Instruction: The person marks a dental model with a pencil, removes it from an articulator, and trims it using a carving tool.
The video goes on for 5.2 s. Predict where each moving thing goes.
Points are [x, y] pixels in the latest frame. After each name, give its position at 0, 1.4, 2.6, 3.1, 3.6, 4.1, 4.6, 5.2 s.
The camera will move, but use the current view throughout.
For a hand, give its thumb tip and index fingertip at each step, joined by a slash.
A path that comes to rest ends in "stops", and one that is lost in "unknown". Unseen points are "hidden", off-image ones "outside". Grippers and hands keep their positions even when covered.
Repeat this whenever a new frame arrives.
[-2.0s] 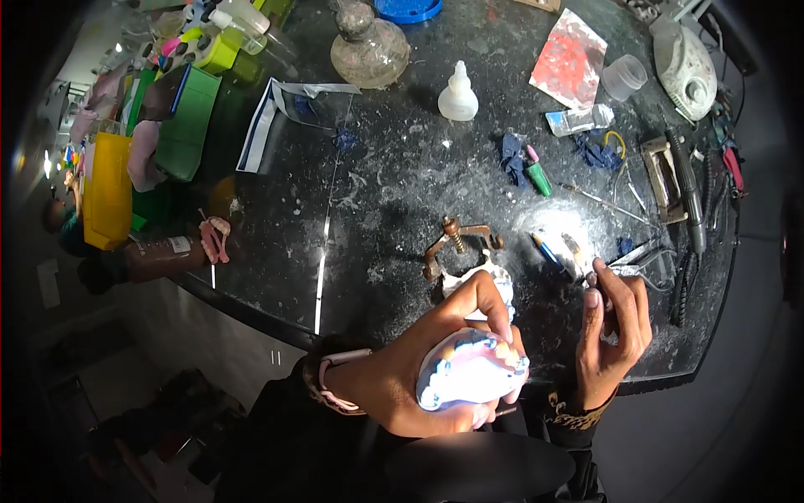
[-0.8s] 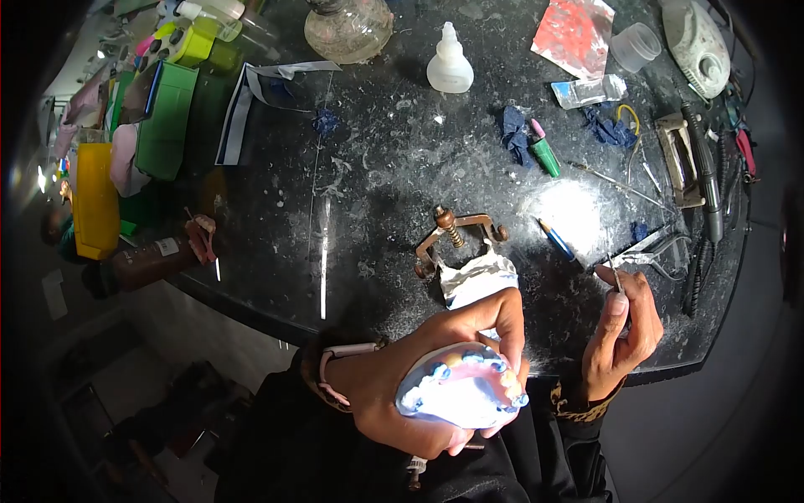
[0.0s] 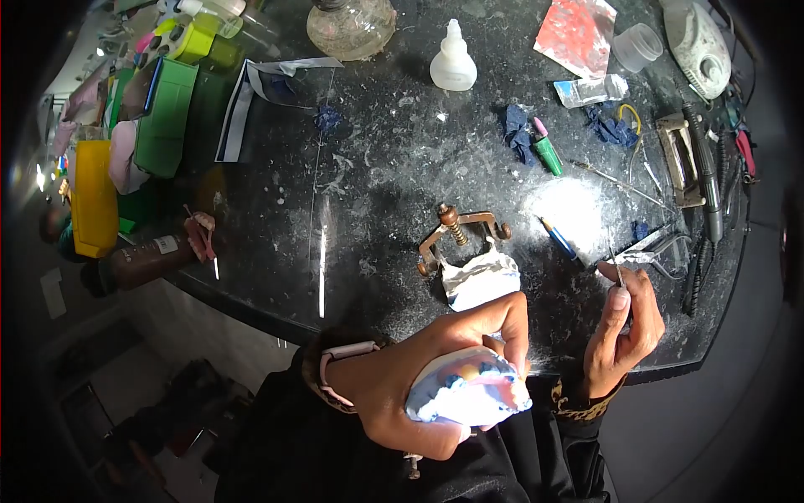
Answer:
blue dental model with pink denture and metal articulator arm: [467, 391] [486, 375] [426, 372] [340, 362] [336, 379] [338, 386] [345, 375] [350, 375]
carving knife with wooden handle: [621, 279] [556, 279] [556, 279] [556, 279] [556, 279] [556, 279] [556, 279] [593, 276]
short blue pencil: [560, 239] [560, 239] [560, 239] [560, 239] [560, 239] [560, 239] [560, 239] [606, 256]
left hand: [452, 430]/[503, 391] [503, 404]/[511, 322] [433, 415]/[464, 341] [347, 401]/[374, 352] [332, 414]/[387, 354] [331, 428]/[373, 371] [347, 419]/[365, 347] [334, 301]/[398, 357]
right hand: [614, 281]/[610, 266] [500, 369]/[514, 342] [446, 360]/[462, 334] [354, 345]/[352, 323] [345, 371]/[337, 352] [358, 373]/[354, 366] [554, 293]/[570, 270] [594, 295]/[598, 268]

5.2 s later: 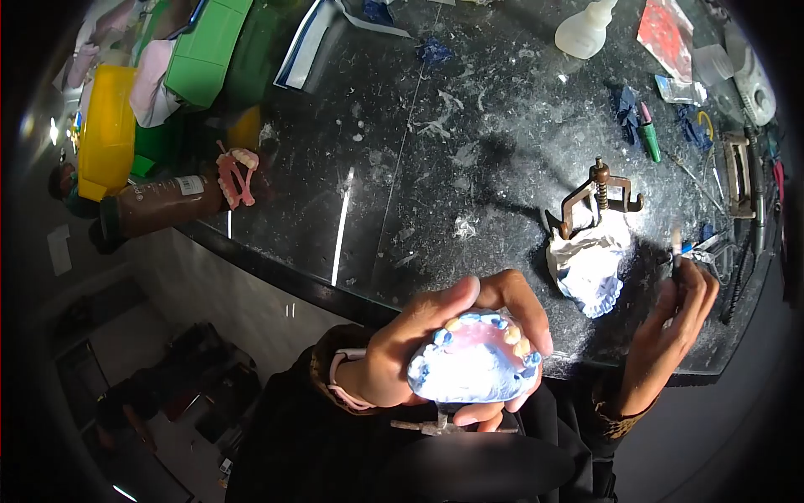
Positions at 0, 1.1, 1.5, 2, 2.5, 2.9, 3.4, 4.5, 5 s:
blue dental model with pink denture and metal articulator arm: [474, 361] [529, 331] [548, 345] [511, 465] [527, 427] [532, 425] [535, 415] [547, 410] [553, 403]
carving knife with wooden handle: [677, 267] [538, 344] [584, 395] [567, 463] [614, 426] [621, 424] [561, 419] [629, 435] [567, 424]
left hand: [457, 262]/[540, 336] [475, 261]/[569, 285] [512, 312]/[569, 273] outside/[613, 390] [550, 427]/[597, 376] [550, 428]/[603, 374] [554, 406]/[604, 364] [556, 402]/[604, 347] [565, 383]/[606, 337]
right hand: [676, 285]/[682, 259] [545, 364]/[565, 333] [543, 430]/[586, 363] [534, 487]/[527, 442] [608, 419]/[600, 409] [611, 420]/[598, 408] [573, 425]/[574, 404] [589, 429]/[592, 417] [576, 416]/[601, 406]

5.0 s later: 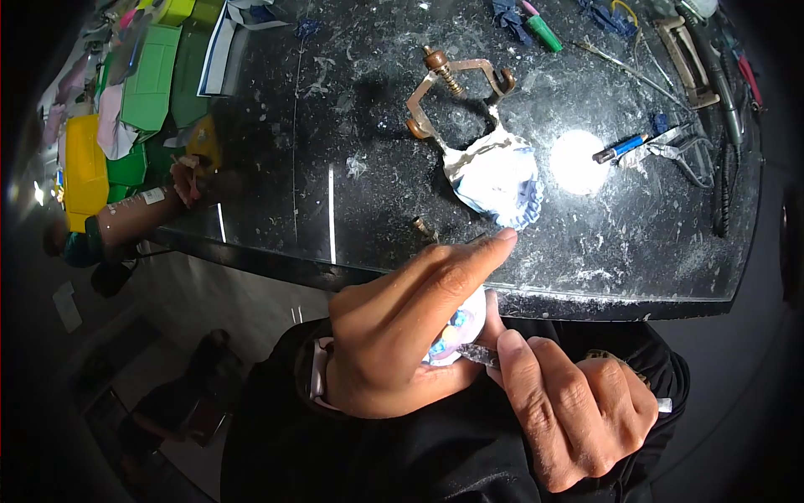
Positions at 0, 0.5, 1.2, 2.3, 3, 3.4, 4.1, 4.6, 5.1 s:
blue dental model with pink denture and metal articulator arm: [459, 329] [448, 326] [449, 327] [440, 328] [438, 334] [436, 331] stops
carving knife with wooden handle: [492, 360] [485, 353] [496, 353] [499, 337] [480, 342] [485, 345] [471, 350] [469, 352] [477, 350]
left hand: [482, 308]/[502, 235] [473, 307]/[488, 231] [476, 294]/[493, 229] [450, 306]/[478, 231] [450, 315]/[476, 244] [457, 316]/[474, 236] [447, 319]/[462, 232] [459, 289]/[466, 224] [461, 289]/[463, 226]
right hand: [511, 352]/[522, 331] [505, 348]/[508, 328] [508, 349]/[519, 323] [510, 340]/[523, 303] [498, 329]/[495, 303] [497, 339]/[500, 308] [487, 332]/[489, 310] [488, 336]/[484, 316] [480, 335]/[496, 307]

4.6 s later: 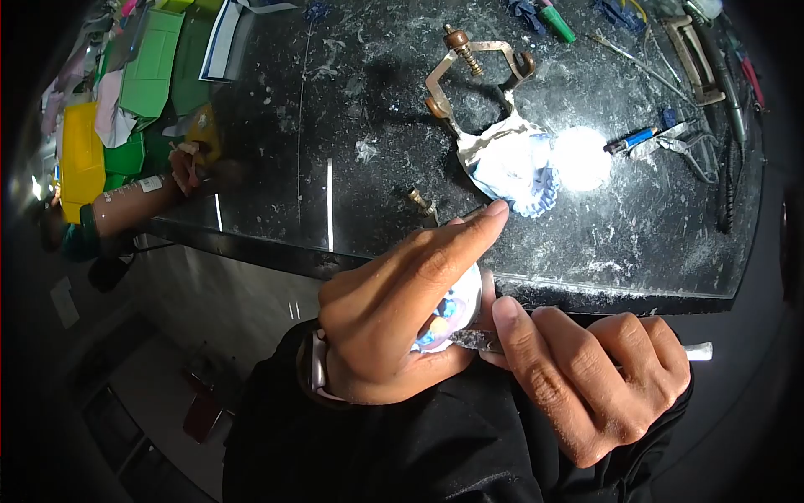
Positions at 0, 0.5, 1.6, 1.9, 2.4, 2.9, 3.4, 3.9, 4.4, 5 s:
blue dental model with pink denture and metal articulator arm: [452, 313] [455, 314] [456, 315] [457, 326] [483, 385] [457, 302] [465, 293] [467, 269] [461, 260] [463, 252]
carving knife with wooden handle: [491, 342] [497, 340] [509, 365] [534, 375] [610, 347] [559, 318] [508, 303] [517, 284] [491, 284] [503, 281]
left hand: [476, 277]/[489, 206] [479, 276]/[487, 207] [469, 317]/[442, 252] [478, 331]/[445, 273] [471, 451]/[568, 254] [492, 341]/[505, 238] [505, 340]/[505, 237] [501, 297]/[509, 204] [511, 310]/[492, 196] [514, 296]/[493, 181]
right hand: [508, 326]/[509, 302] [499, 325]/[520, 294] [485, 328]/[488, 325] [485, 325]/[498, 332] [535, 410]/[525, 359] [585, 323]/[574, 292] [563, 323]/[528, 278] [536, 281]/[523, 253] [530, 281]/[504, 251] [514, 276]/[508, 243]

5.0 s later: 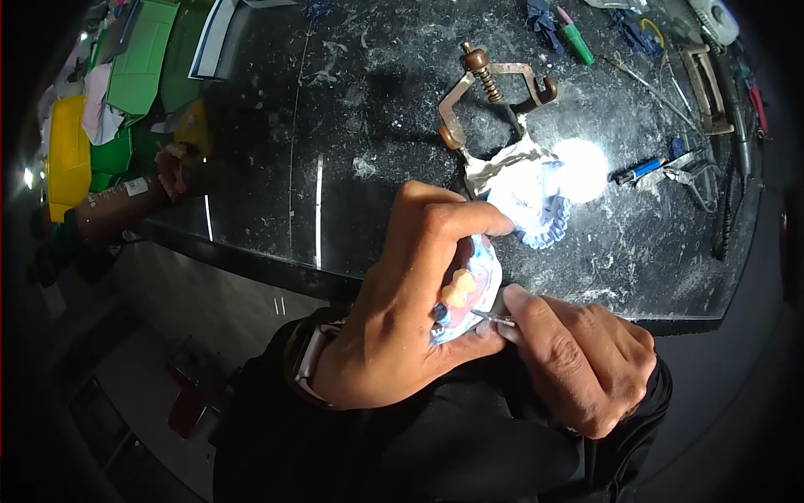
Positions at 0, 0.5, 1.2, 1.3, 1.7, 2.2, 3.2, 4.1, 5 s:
blue dental model with pink denture and metal articulator arm: [469, 292] [461, 284] [473, 303] [467, 306] [462, 323] [468, 308] [472, 319] [472, 313] [484, 310]
carving knife with wooden handle: [507, 322] [492, 313] [543, 330] [550, 322] [520, 341] [511, 321] [518, 328] [508, 339] [538, 339]
left hand: [516, 334]/[506, 222] [498, 301]/[497, 213] [510, 314]/[517, 232] [507, 335]/[509, 240] [521, 389]/[511, 260] [492, 322]/[512, 242] [504, 337]/[533, 265] [509, 343]/[529, 253] [505, 319]/[527, 219]
right hand: [517, 314]/[517, 287] [535, 330]/[516, 285] [550, 328]/[557, 278] [557, 318]/[562, 269] [545, 340]/[539, 307] [537, 321]/[528, 286] [540, 324]/[539, 294] [534, 336]/[532, 310] [533, 334]/[544, 292]

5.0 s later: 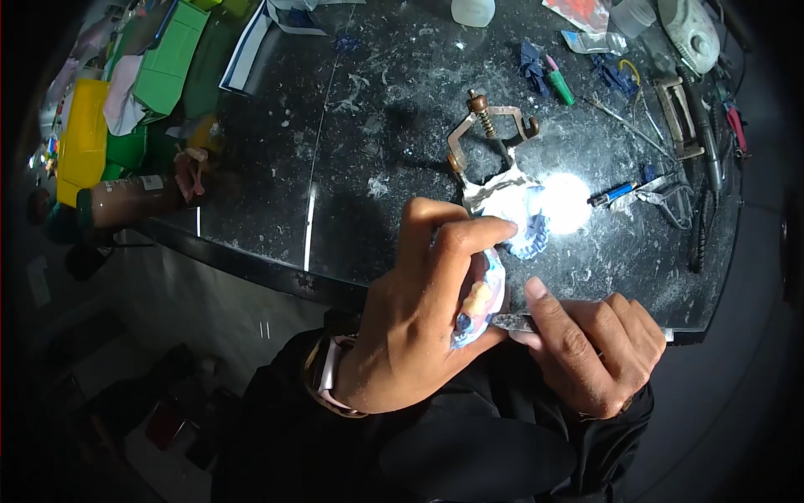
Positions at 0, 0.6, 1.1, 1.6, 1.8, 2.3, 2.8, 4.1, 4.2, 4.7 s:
carving knife with wooden handle: [525, 323] [502, 322] [520, 321] [508, 315] [506, 314] [521, 312] [507, 317] [518, 322] [517, 319] [507, 319]
left hand: [496, 315]/[514, 220] [489, 310]/[505, 226] [506, 321]/[516, 228] [508, 319]/[513, 228] [496, 308]/[503, 222] [516, 311]/[514, 220] [502, 313]/[508, 228] [537, 327]/[510, 219] [537, 327]/[508, 217] [518, 306]/[499, 219]
right hand: [521, 322]/[529, 280] [487, 322]/[509, 282] [506, 326]/[525, 277] [514, 316]/[528, 278] [494, 313]/[517, 273] [504, 317]/[525, 268] [505, 323]/[525, 274] [483, 325]/[518, 275] stops

